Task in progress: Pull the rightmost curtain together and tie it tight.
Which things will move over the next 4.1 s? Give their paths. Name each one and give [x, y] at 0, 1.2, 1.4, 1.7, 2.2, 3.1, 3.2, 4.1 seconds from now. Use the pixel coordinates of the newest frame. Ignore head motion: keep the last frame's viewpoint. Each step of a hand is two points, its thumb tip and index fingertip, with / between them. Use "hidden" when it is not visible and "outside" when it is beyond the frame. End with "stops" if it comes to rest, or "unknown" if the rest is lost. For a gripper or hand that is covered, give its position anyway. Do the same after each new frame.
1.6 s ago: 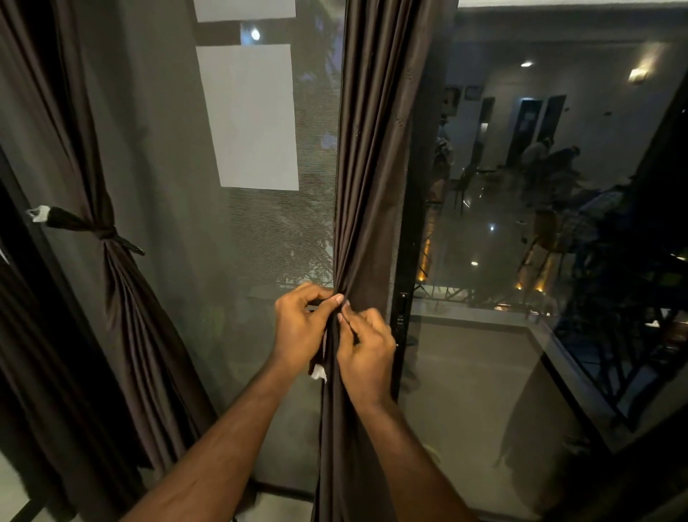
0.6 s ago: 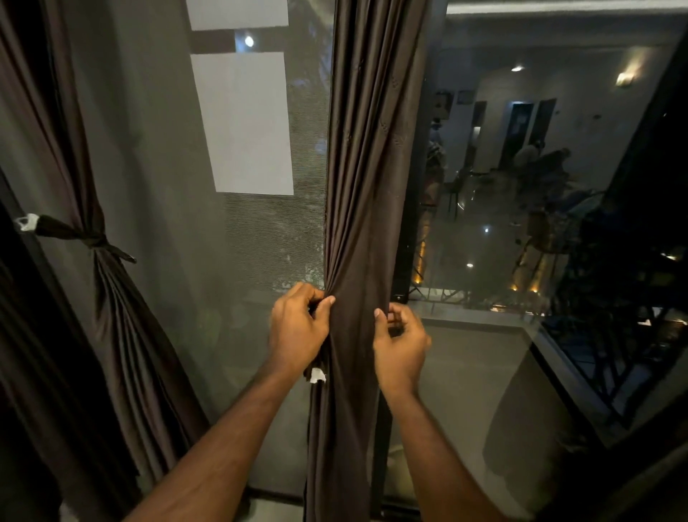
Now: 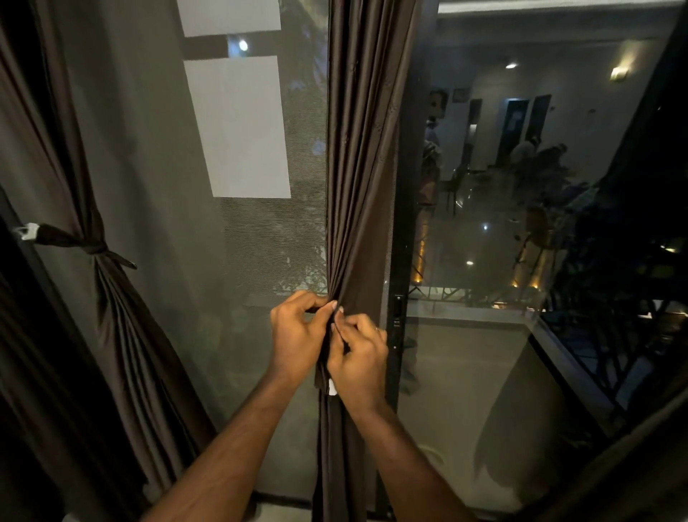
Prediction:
dark brown curtain: [349, 269] [344, 271] [347, 270] [344, 269] [347, 269] [330, 275] stops
brown tie-back strap with white tag: [327, 376] [318, 375] [321, 374] [311, 370] [305, 369] [312, 368] [311, 368] [315, 347]
left hand: [329, 303]/[330, 314] [322, 303]/[317, 313] [331, 305]/[328, 317] [334, 307]/[330, 313] [328, 304]/[324, 311] [319, 302]/[319, 310] [320, 305]/[322, 310] [314, 314]/[301, 325]
right hand: [338, 327]/[334, 312] [356, 327]/[357, 331] [337, 332]/[332, 328] [332, 332]/[324, 330] [358, 313]/[382, 287] [325, 336]/[312, 330] [328, 329]/[327, 322] [329, 324]/[327, 310]

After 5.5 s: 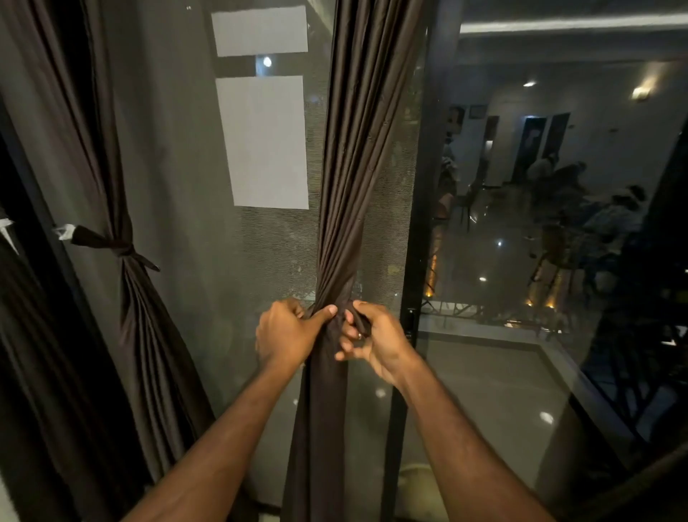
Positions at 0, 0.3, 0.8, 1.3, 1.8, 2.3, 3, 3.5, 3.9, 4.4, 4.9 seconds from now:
dark brown curtain: [335, 280] [340, 280] [337, 281] [350, 285] [357, 276] [350, 279] [358, 283] [361, 283] [360, 274] [361, 272] [363, 281]
brown tie-back strap with white tag: [360, 322] [341, 334] [339, 332] [358, 327] [349, 310] [346, 310] [361, 316] [357, 312] [355, 295] [354, 292] [360, 296]
left hand: [332, 304]/[297, 328] [326, 316]/[325, 327] [354, 305]/[337, 319] [348, 320]/[353, 321] [349, 318]/[350, 334] [351, 317]/[346, 320] [355, 309]/[357, 315] [362, 310]/[358, 317] [349, 277]/[352, 293] [340, 254]/[338, 275] [342, 262]/[332, 285]
right hand: [350, 304]/[347, 322] [343, 305]/[328, 309] [335, 324]/[320, 327] [365, 331]/[366, 323] [349, 320]/[362, 297] [357, 321]/[351, 310] [373, 315]/[369, 307] [362, 326]/[375, 339] [362, 308]/[363, 311] [363, 325]/[374, 342] [372, 332]/[381, 349]

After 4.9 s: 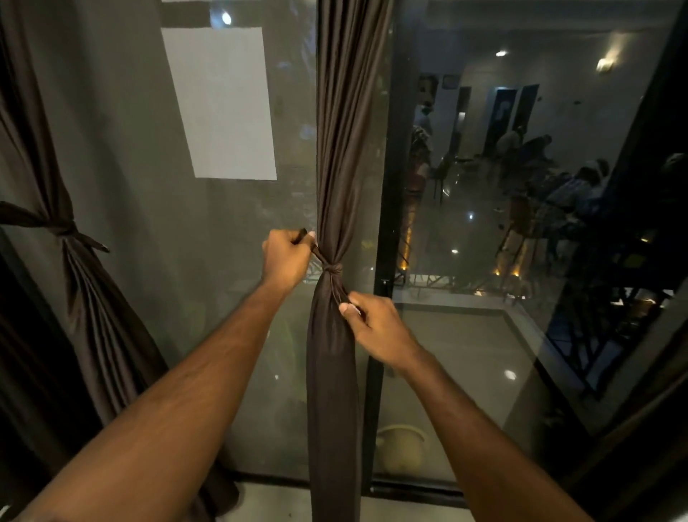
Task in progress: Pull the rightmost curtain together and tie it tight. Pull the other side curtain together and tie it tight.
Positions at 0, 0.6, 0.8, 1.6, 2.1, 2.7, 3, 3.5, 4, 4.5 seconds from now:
dark brown curtain: [333, 253] [350, 254] hidden hidden hidden hidden hidden hidden hidden hidden
brown tie-back strap with white tag: [331, 268] [351, 263] [353, 251] hidden hidden hidden hidden hidden hidden hidden
left hand: [312, 234]/[301, 259] [358, 282]/[344, 301] [379, 278]/[364, 295] outside outside outside outside outside outside outside
right hand: [343, 304]/[353, 320] [366, 288]/[369, 295] [394, 287]/[395, 285] outside outside outside outside outside outside outside

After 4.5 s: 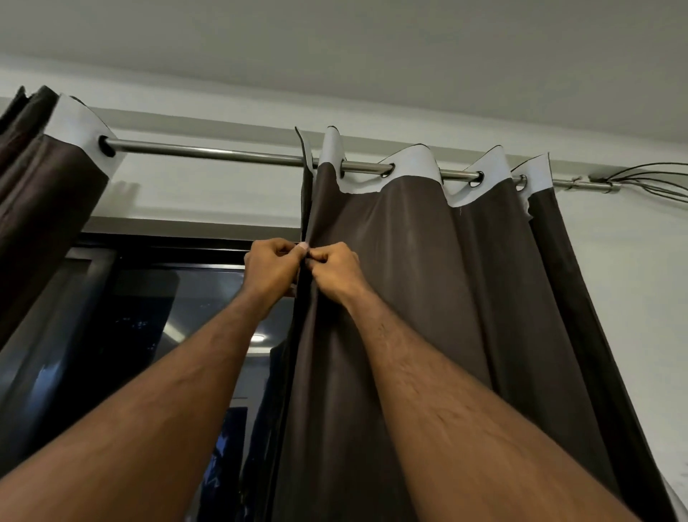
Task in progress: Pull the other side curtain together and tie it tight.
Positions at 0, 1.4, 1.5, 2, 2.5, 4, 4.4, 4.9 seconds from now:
dark brown curtain: [430, 344] [415, 343] [412, 341] [422, 323] [437, 322] [305, 330] [324, 335] [325, 337]
left hand: [306, 246]/[307, 255] [326, 255]/[317, 257] [325, 254]/[315, 255] [318, 254]/[315, 249] [333, 249]/[331, 250] [284, 264]/[285, 259] [303, 266]/[297, 259] [292, 263]/[285, 254]
right hand: [312, 260]/[300, 268] [429, 264]/[436, 252] [423, 259]/[429, 245] [317, 258]/[317, 247] [336, 267]/[328, 254] [310, 272]/[301, 248] [326, 266]/[326, 255] [364, 247]/[358, 247]

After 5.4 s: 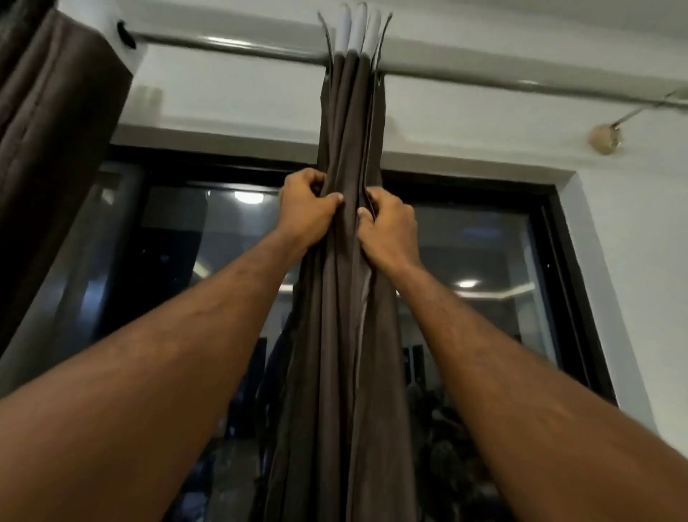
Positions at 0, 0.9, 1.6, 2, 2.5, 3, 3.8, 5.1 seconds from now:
dark brown curtain: [346, 301] outside outside outside outside outside outside outside
left hand: [339, 198]/[334, 188] outside outside outside outside outside outside outside
right hand: [362, 210]/[361, 192] outside outside outside outside outside outside outside

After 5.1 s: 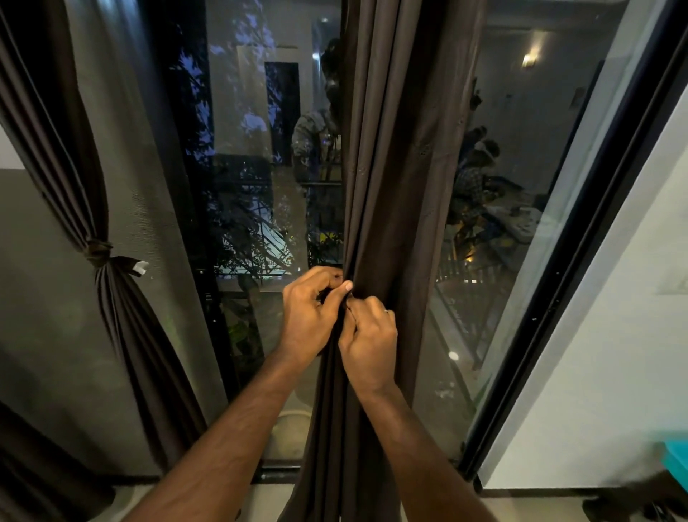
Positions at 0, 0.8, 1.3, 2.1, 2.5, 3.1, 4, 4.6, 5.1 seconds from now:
dark brown curtain: [387, 258] [384, 252] [364, 254] [358, 256] [350, 250] [347, 248] [358, 247] [362, 243] [348, 245]
left hand: [344, 282]/[339, 289] [334, 279]/[327, 292] [341, 287]/[342, 293] [332, 281]/[329, 288] [320, 278]/[317, 266] [317, 277]/[312, 263] [334, 280]/[333, 276] [327, 274]/[323, 272] [328, 276]/[327, 264]
right hand: [353, 304]/[347, 304] [413, 283]/[430, 273] [359, 300]/[357, 312] [346, 314]/[339, 307] [360, 288]/[365, 278] [346, 295]/[352, 290] [337, 302]/[331, 301] [388, 275]/[393, 269] [340, 295]/[337, 290]

